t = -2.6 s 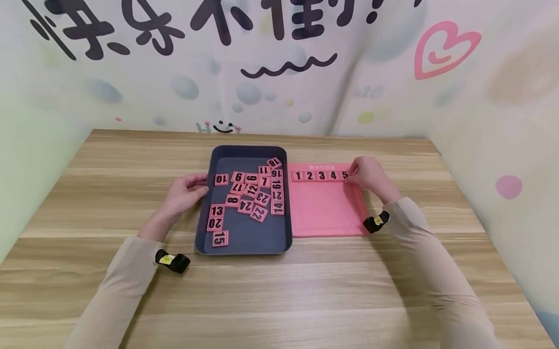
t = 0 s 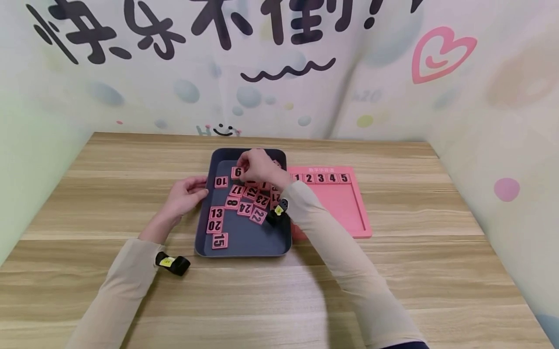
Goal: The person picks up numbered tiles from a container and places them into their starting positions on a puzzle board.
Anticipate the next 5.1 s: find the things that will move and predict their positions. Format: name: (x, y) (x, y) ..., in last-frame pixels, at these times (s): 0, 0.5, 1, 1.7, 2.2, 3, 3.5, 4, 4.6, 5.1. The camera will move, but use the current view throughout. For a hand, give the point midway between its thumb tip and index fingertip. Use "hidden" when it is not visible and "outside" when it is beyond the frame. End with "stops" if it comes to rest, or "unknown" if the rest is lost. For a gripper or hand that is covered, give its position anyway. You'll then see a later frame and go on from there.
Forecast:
pink number 6 tile: (238, 173) (275, 169) (303, 189) (298, 189) (297, 189) hidden hidden hidden hidden (298, 188)
pink number 7 tile: (265, 185) (265, 185) (265, 185) (265, 185) (265, 185) (265, 185) (263, 184) (262, 184) (260, 183) (285, 174)
right hand: (239, 172) (275, 170) (303, 190) (300, 190) (293, 181) (257, 176) (259, 181) (262, 184) (263, 185) (285, 176)

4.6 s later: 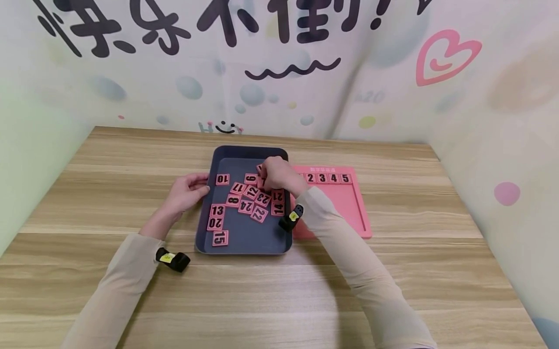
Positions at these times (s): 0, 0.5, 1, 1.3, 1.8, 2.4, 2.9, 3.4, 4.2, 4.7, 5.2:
pink number 7 tile: (262, 181) (288, 173) (317, 191) (313, 191) stops
pink number 8 tile: (233, 201) (233, 201) (233, 201) (233, 201) (233, 201) (233, 201) (233, 201) (233, 201) (231, 201) (240, 190) (301, 184)
right hand: (265, 184) (288, 175) (316, 192) (314, 193) (315, 190) (315, 188) (273, 176) (235, 194) (232, 203) (242, 192) (303, 189)

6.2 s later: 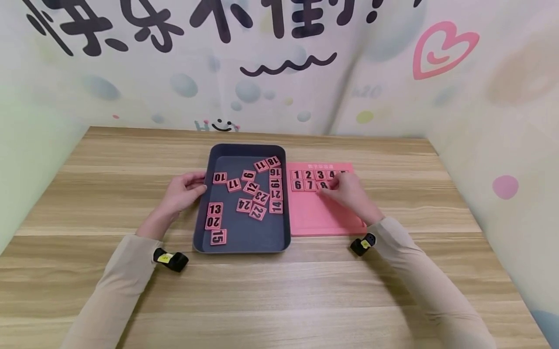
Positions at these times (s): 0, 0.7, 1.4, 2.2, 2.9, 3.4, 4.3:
pink number 9 tile: (248, 175) (248, 175) (248, 175) (247, 176) (249, 171) (277, 168) (333, 200)
right hand: (323, 192) (322, 183) (258, 168) (245, 174) (245, 173) (273, 170) (330, 202)

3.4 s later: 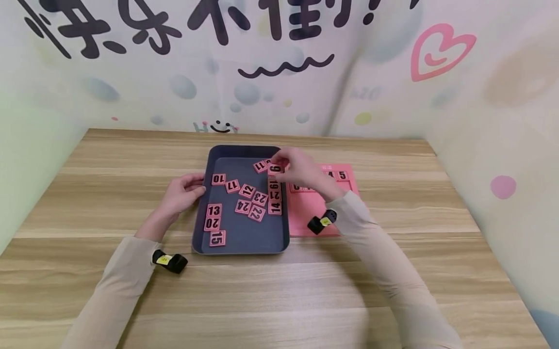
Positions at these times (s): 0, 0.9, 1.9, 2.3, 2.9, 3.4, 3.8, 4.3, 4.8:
pink number 9 tile: (275, 169) (331, 201) (333, 197) (335, 192) (332, 185) stops
right hand: (272, 171) (328, 203) (337, 201) (338, 194) (335, 187) (303, 169) (245, 166) (219, 173) (217, 179)

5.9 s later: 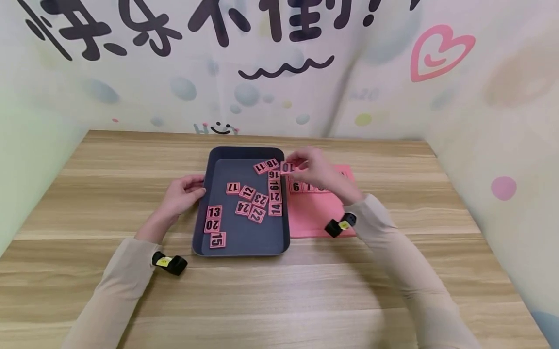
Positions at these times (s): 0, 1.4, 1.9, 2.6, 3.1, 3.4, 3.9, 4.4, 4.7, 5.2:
pink number 10 tile: (287, 168) (333, 204) (331, 207) (348, 200) (344, 186) stops
right hand: (287, 169) (327, 207) (329, 209) (348, 202) (348, 187) (345, 184) (284, 170) (257, 162) (254, 165) (255, 166)

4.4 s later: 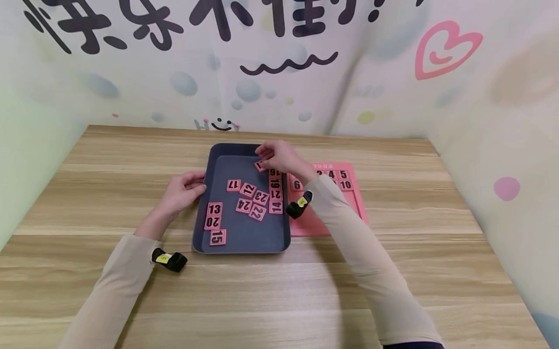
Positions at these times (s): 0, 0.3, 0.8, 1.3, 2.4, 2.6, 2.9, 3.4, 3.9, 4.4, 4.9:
pink number 11 tile: (260, 166) (259, 165) (259, 164) (256, 162) (310, 199) (310, 202) (313, 203) (312, 205) (300, 200) stops
right hand: (258, 159) (255, 162) (256, 164) (253, 161) (307, 201) (307, 203) (308, 206) (312, 210) (303, 207) (302, 204) (300, 194)

